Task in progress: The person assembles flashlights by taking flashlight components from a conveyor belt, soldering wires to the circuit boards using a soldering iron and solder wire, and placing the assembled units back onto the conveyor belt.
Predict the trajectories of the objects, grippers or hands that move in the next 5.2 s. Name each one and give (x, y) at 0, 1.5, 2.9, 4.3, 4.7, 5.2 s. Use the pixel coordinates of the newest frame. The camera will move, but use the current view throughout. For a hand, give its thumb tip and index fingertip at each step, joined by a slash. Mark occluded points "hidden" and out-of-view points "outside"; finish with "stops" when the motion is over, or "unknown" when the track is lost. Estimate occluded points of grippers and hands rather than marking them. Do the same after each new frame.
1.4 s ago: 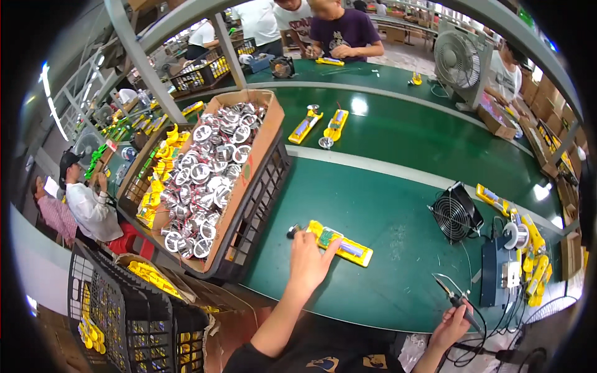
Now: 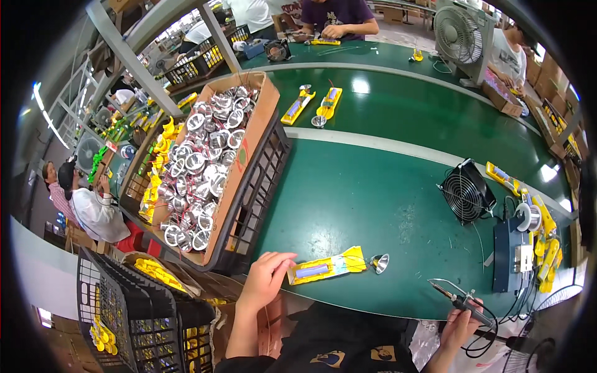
black soldering iron: (464, 304) (404, 290) (397, 293) (413, 311) (410, 308) (405, 299)
thin solder wire: (267, 319) (340, 275) (339, 272) (278, 311) (305, 297) (337, 277)
left hand: (296, 268)/(298, 255) (329, 274)/(327, 270) (332, 274)/(327, 270) (287, 280)/(290, 271) (302, 309)/(308, 300) (325, 286)/(322, 279)
right hand: (465, 309)/(474, 298) (398, 294)/(413, 287) (387, 298)/(402, 288) (408, 312)/(420, 310) (407, 311)/(419, 308) (406, 303)/(419, 297)

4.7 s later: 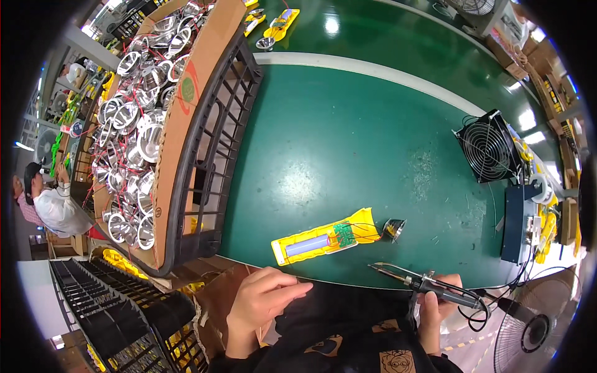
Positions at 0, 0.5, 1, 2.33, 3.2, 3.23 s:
black soldering iron: (431, 285) (428, 277) (421, 270) (430, 268) (431, 276) (430, 277)
thin solder wire: (302, 284) (343, 252) stops
left hand: (299, 295)/(306, 286) (326, 264)/(323, 258) (328, 259)/(325, 252) (328, 260)/(325, 253) (324, 256)/(326, 253) (324, 256)/(326, 254)
right hand: (430, 291)/(439, 284) (432, 285)/(443, 273) (415, 276)/(431, 264) (427, 276)/(441, 264) (430, 283)/(442, 276) (429, 284)/(441, 276)

